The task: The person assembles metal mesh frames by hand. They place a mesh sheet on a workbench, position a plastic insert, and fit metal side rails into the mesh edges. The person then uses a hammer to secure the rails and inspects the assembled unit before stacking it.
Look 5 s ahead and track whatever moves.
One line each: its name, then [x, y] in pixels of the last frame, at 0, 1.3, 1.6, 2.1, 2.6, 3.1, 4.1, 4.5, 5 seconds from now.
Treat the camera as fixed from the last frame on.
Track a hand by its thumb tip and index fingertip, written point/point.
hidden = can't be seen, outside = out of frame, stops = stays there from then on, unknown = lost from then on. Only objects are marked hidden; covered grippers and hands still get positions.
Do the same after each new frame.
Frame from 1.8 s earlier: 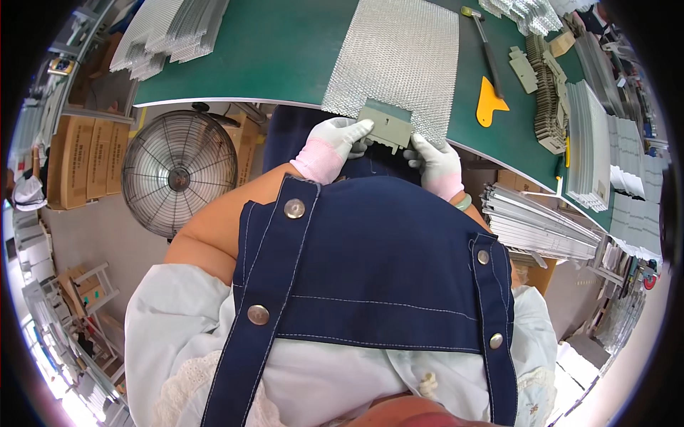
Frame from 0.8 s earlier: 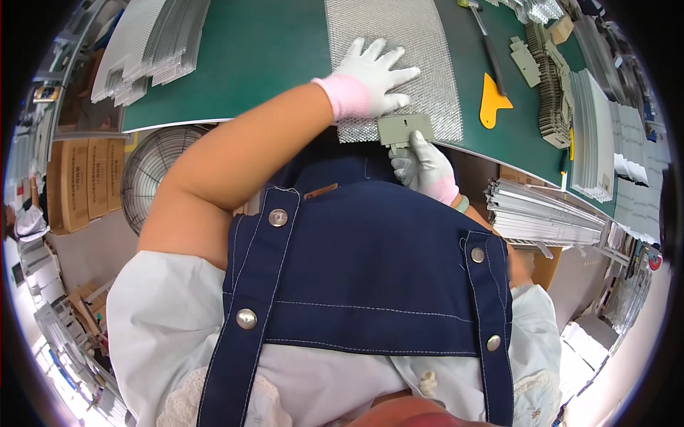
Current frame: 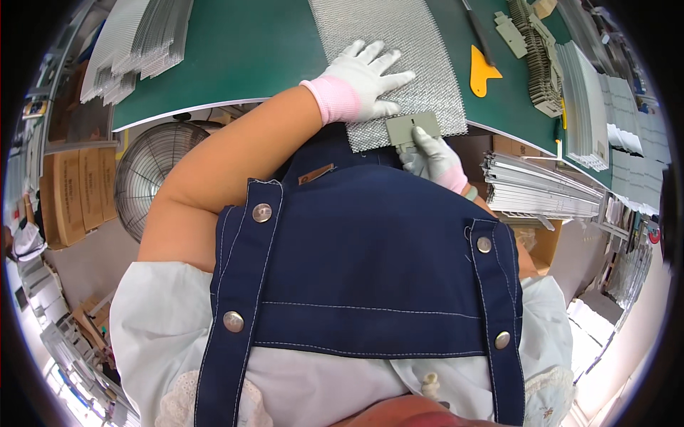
silver metal mesh sheet: [390, 51] [397, 47] [387, 40] [394, 31] stops
gray-green plastic insert: [413, 129] [415, 117] [408, 108] [407, 90] stops
bendable aluminum frame rail: hidden hidden hidden hidden hidden [554, 187] [486, 22] [464, 50] [463, 63]
left hand: [394, 105]/[411, 72] [362, 18]/[333, 7] outside [365, 40]/[360, 7] [383, 10]/outside [471, 160]/[501, 114] [333, 89]/[318, 64] [330, 83]/[311, 87] [326, 120]/[327, 127]
right hand: [419, 127]/[409, 125] [472, 92]/[472, 82] [429, 47]/[441, 43] [490, 94]/[508, 83] [508, 195]/[508, 201] [542, 178]/[531, 168] [469, 110]/[491, 65] [446, 110]/[469, 84] [445, 135]/[445, 133]

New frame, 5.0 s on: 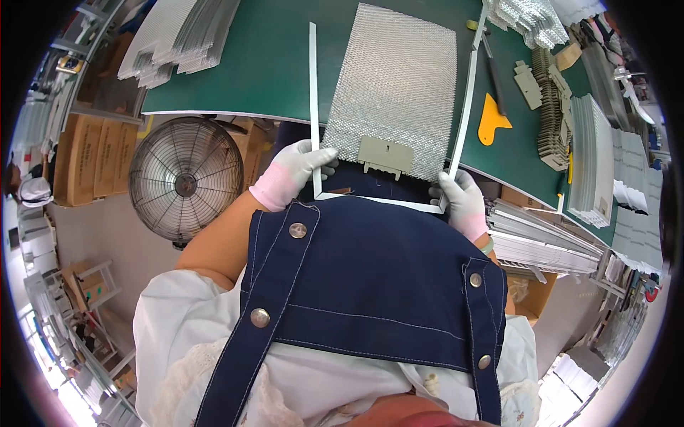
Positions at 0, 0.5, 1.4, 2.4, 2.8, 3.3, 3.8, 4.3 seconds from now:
silver metal mesh sheet: [395, 88] [395, 88] [395, 88] [392, 99] [393, 102] [387, 102] [386, 104] [390, 107]
gray-green plastic insert: [386, 156] [386, 156] [386, 156] [385, 167] [384, 168] [375, 171] [375, 176] [385, 186]
bendable aluminum frame rail: [466, 107] [462, 112] [459, 96] [457, 111] [456, 113] [449, 114] [452, 113] [459, 119]
left hand: [333, 149]/[334, 155] [322, 151]/[319, 151] [328, 132]/[333, 128] [340, 137]/[343, 134] [346, 127]/[352, 127] [339, 142]/[349, 139] [329, 143]/[338, 137] [331, 143]/[348, 142]
right hand: [442, 174]/[443, 171] [428, 177]/[427, 173] [439, 156]/[434, 154] [438, 152]/[430, 149] [440, 149]/[432, 146] [430, 163]/[420, 159] [433, 169]/[425, 170] [447, 148]/[436, 141]

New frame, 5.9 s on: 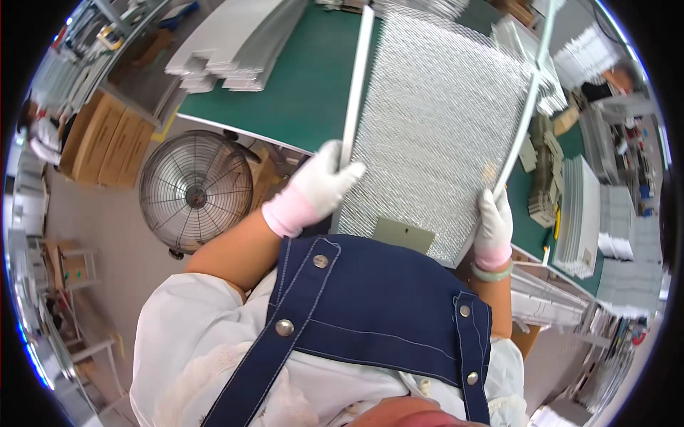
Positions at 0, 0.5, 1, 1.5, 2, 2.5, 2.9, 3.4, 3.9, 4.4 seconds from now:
silver metal mesh sheet: [436, 133] [439, 133] [453, 117] [453, 125] [446, 191] [405, 194] [404, 187] [400, 192] [393, 197] [396, 192]
gray-green plastic insert: [404, 236] [399, 240] [402, 236] [480, 243] [495, 277] [498, 262] [504, 250] [494, 253] [490, 254] [490, 246]
bendable aluminum frame rail: [513, 158] [520, 168] [539, 163] [547, 135] [495, 144] [469, 137] [452, 119] [455, 125] [445, 133] [430, 123]
left hand: [357, 170]/[352, 151] [363, 144]/[366, 126] [376, 120]/[380, 99] [408, 186]/[419, 171] [406, 214]/[449, 165] [443, 136]/[433, 122] [431, 129]/[420, 109] [432, 136]/[420, 114] [435, 142]/[418, 124] [411, 126]/[401, 117]
right hand: [483, 188]/[479, 174] [483, 199]/[486, 175] [494, 206]/[495, 178] [530, 172]/[520, 144] [505, 197]/[493, 179] [477, 155]/[495, 163] [470, 135]/[465, 135] [453, 141]/[472, 143] [446, 145]/[464, 151] [434, 136]/[442, 139]

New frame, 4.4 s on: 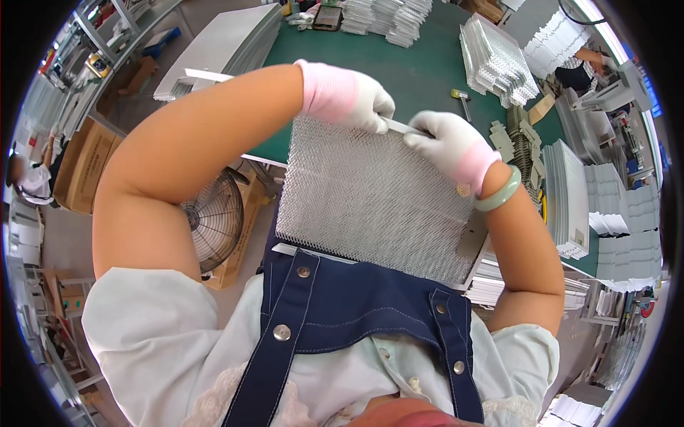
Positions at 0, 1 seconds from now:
left hand: [383, 131]/[375, 124] [360, 117]/[352, 113]
right hand: [406, 138]/[415, 141] [417, 135]/[434, 140]

